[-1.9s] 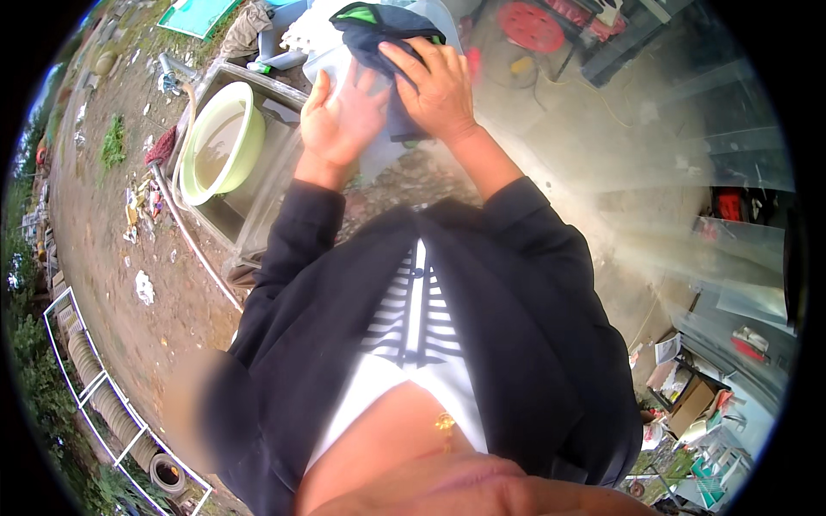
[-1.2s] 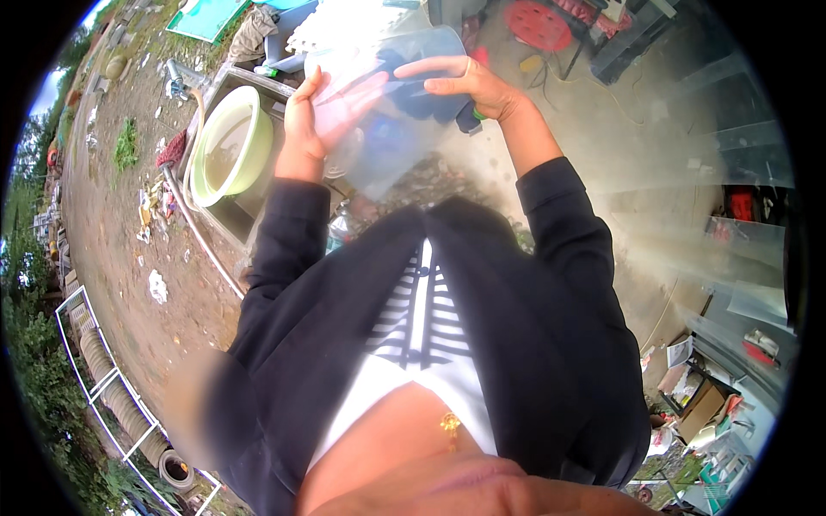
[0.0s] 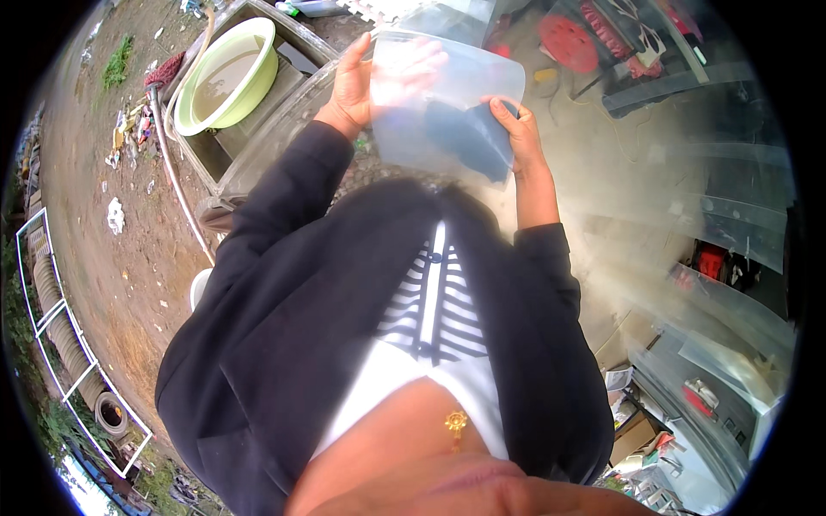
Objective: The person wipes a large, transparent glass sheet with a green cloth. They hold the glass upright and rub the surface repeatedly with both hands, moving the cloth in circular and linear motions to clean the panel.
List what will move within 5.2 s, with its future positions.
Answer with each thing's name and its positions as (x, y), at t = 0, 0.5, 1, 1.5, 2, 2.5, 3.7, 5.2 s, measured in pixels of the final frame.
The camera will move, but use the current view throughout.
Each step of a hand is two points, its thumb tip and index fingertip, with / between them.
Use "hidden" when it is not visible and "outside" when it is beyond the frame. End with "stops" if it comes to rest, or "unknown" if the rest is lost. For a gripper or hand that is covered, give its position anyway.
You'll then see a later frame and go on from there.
dark blue and green cloth: (467, 135) (555, 112) (466, 72) (457, 88) (398, 61) (507, 110) (434, 138) (442, 30)
transparent plastic curtain strip: (439, 106) (427, 88) (434, 118) (413, 80) (450, 64) (446, 96) (413, 105) (412, 109)
left hand: (368, 38)/(426, 45) (368, 40)/(427, 40) (394, 56)/(451, 56) (344, 43)/(403, 29) (371, 59)/(418, 55) (385, 67)/(427, 58) (398, 81)/(415, 74) (394, 53)/(435, 59)
right hand: (492, 99)/(482, 100) (583, 77)/(564, 69) (455, 49)/(456, 35) (464, 103)/(448, 80) (405, 107)/(385, 72) (532, 75)/(511, 77) (415, 127)/(432, 101) (442, 57)/(450, 28)

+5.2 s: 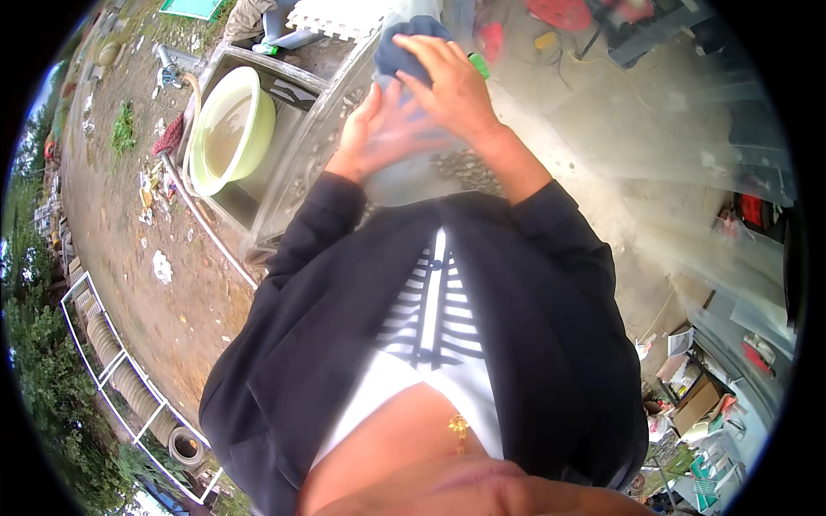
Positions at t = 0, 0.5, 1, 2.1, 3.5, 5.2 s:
dark blue and green cloth: (410, 46) (491, 136) (398, 97) (441, 122) hidden (558, 169)
transparent plastic curtain strip: (407, 135) (398, 147) (398, 166) (403, 80) (454, 87) hidden
left hand: (373, 82)/(418, 73) (353, 108)/(388, 88) (357, 111)/(412, 108) (317, 43)/(350, 5) (477, 112)/(482, 104) (420, 33)/(420, 29)
right hand: (419, 74)/(418, 42) (481, 112)/(473, 95) (381, 133)/(369, 113) (443, 143)/(429, 128) (551, 221)/(551, 216) (565, 151)/(566, 154)

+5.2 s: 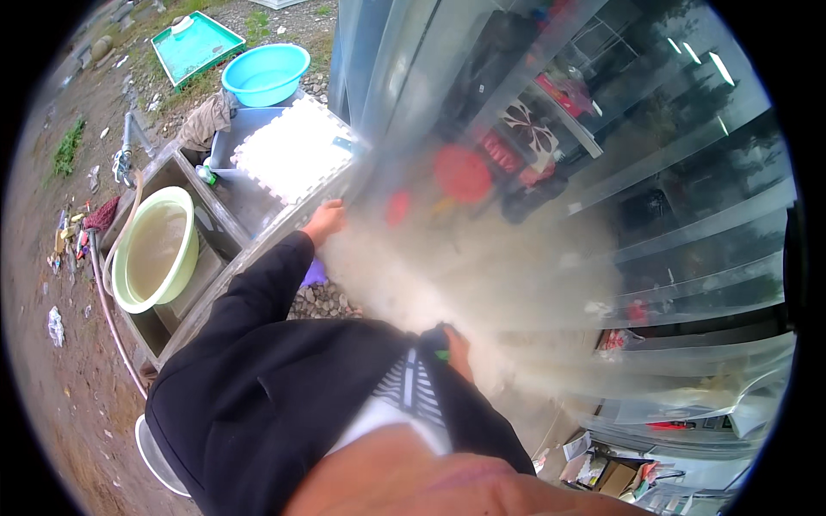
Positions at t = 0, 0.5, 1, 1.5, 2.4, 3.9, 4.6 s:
dark blue and green cloth: (436, 342) (469, 327) (454, 284) (449, 271) (447, 291) hidden hidden
transparent plastic curtain strip: (361, 77) (360, 72) (391, 75) (406, 96) (397, 106) (357, 46) (364, 71)
left hand: (339, 211)/(340, 204) (363, 99)/(335, 94) (375, 100)/(384, 100) (395, 104)/(395, 110) (383, 81)/(383, 82) (350, 85)/(348, 86) (350, 103)/(347, 105)
right hand: (444, 327)/(445, 328) (480, 315)/(478, 314) (463, 273)/(461, 276) (457, 261)/(457, 265) (459, 284)/(458, 289) (447, 235)/(443, 238) (458, 284)/(457, 285)

